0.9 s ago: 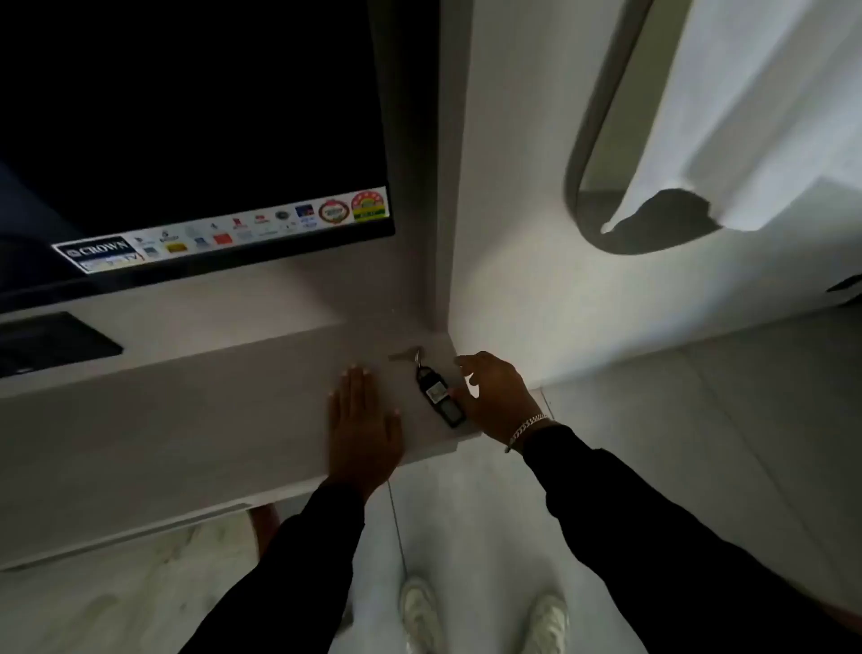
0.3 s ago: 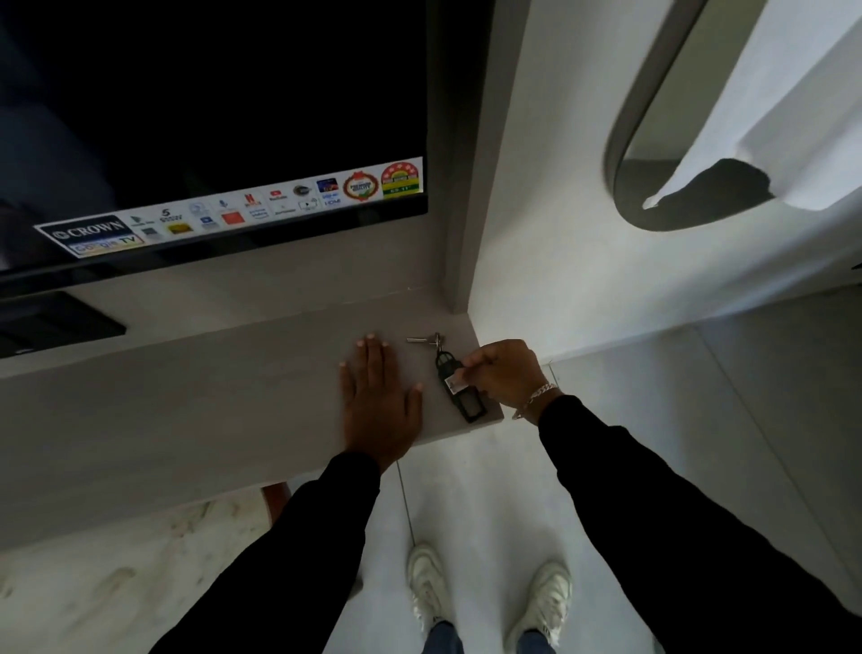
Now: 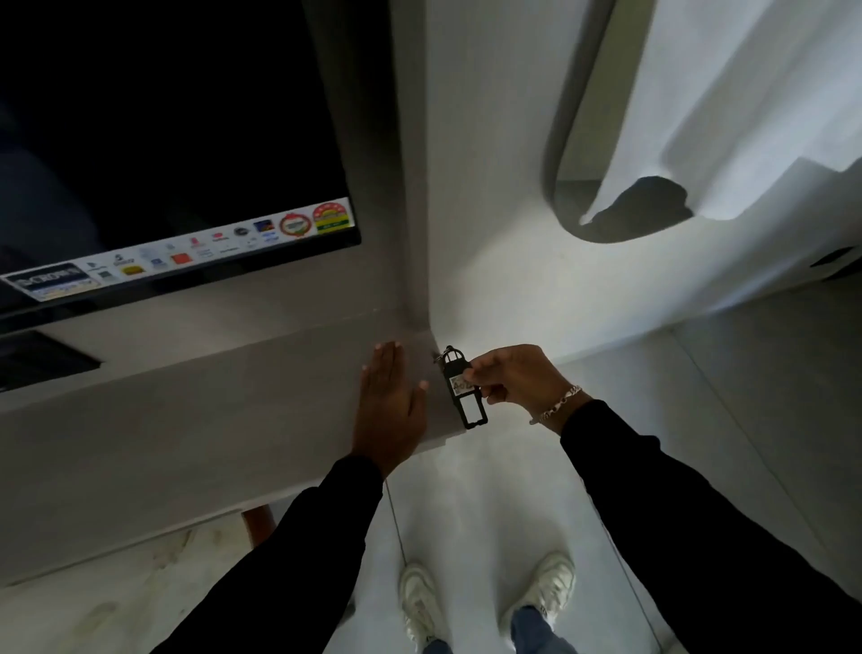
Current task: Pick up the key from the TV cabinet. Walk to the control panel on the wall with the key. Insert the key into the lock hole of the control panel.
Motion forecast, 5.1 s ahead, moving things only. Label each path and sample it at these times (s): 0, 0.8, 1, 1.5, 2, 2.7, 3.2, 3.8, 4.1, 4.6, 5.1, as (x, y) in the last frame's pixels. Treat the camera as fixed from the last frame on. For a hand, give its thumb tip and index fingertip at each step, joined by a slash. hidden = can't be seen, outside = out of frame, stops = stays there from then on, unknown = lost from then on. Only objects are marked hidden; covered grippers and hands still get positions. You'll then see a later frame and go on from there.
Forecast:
key with black key tag: (461, 384) outside outside outside outside outside outside outside outside outside outside
left hand: (419, 382)/(396, 345) outside outside outside outside outside outside outside outside outside outside
right hand: (464, 379)/(470, 377) outside outside outside outside outside outside outside outside outside outside

